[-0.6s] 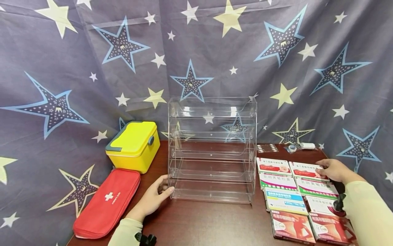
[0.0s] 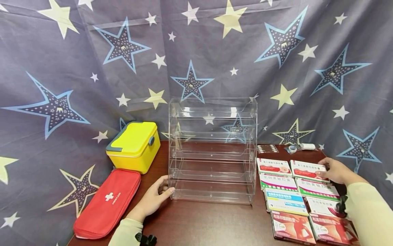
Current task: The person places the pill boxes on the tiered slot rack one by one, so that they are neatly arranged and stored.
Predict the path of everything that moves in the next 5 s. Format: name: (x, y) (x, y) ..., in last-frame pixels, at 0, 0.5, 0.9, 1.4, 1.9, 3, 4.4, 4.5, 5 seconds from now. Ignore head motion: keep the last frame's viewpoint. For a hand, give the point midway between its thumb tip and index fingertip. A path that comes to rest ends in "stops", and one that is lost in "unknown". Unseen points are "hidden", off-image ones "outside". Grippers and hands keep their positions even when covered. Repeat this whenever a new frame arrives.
red and white pill box: (309, 171) (313, 164) (298, 98) (217, 94) (196, 105) (190, 106) stops
right hand: (313, 169) (324, 159) (313, 105) (230, 90) (205, 98) (201, 100) (283, 151) (283, 154) (282, 164)

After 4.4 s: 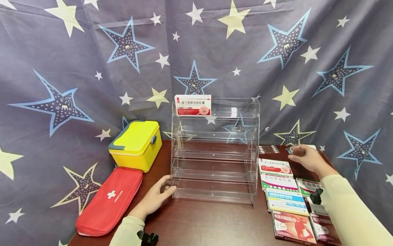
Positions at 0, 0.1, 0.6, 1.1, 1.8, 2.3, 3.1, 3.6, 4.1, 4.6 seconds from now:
red and white pill box: (275, 167) (275, 167) (275, 167) (275, 166) (278, 164) (279, 163) (277, 69) (241, 82) (234, 100) (235, 104)
right hand: (284, 152) (284, 155) (283, 164) (282, 166) (285, 165) (286, 160) (291, 81) (254, 86) (247, 97) (248, 98)

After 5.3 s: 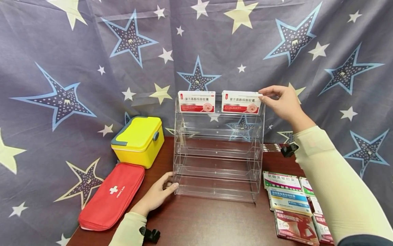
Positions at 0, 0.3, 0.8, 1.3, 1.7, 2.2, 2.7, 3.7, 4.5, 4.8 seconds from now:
white, magenta and green pill box: (306, 186) (306, 186) (306, 186) (306, 186) (306, 186) (325, 191) (326, 190) (331, 173) (326, 125) (270, 118)
right hand: (255, 95) (256, 95) (289, 116) (316, 167) (317, 177) (321, 183) (324, 184) (340, 174) (337, 137) (286, 127)

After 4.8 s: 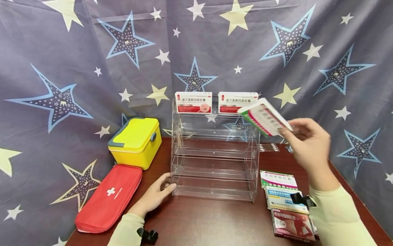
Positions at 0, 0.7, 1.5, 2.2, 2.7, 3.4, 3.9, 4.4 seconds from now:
white, magenta and green pill box: (265, 118) (205, 119) (195, 125) stops
right hand: (281, 126) (216, 118) (204, 119) (206, 120) (236, 124) (287, 166) (287, 179) (286, 182)

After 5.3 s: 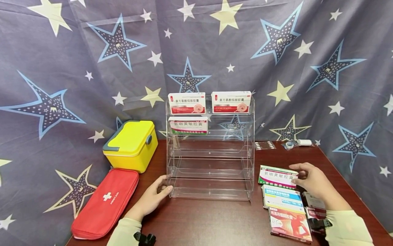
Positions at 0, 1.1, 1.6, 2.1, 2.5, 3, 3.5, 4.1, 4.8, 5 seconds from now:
white, magenta and green pill box: (278, 177) (287, 158) (288, 114) (239, 104) (231, 119) (229, 123) stops
right hand: (286, 174) (299, 161) (302, 125) (255, 106) (244, 113) (241, 118) (240, 119) (240, 118) (251, 120) (270, 134)

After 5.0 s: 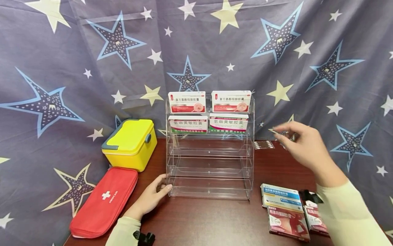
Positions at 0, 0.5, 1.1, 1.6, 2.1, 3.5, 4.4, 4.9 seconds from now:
white pill box with red arcs: (310, 200) (310, 200) (325, 201) (324, 201) (326, 201) (310, 148) (207, 138) (199, 142)
right hand: (270, 133) (312, 179) (320, 196) (324, 200) (326, 198) (321, 150) (218, 135) (207, 140)

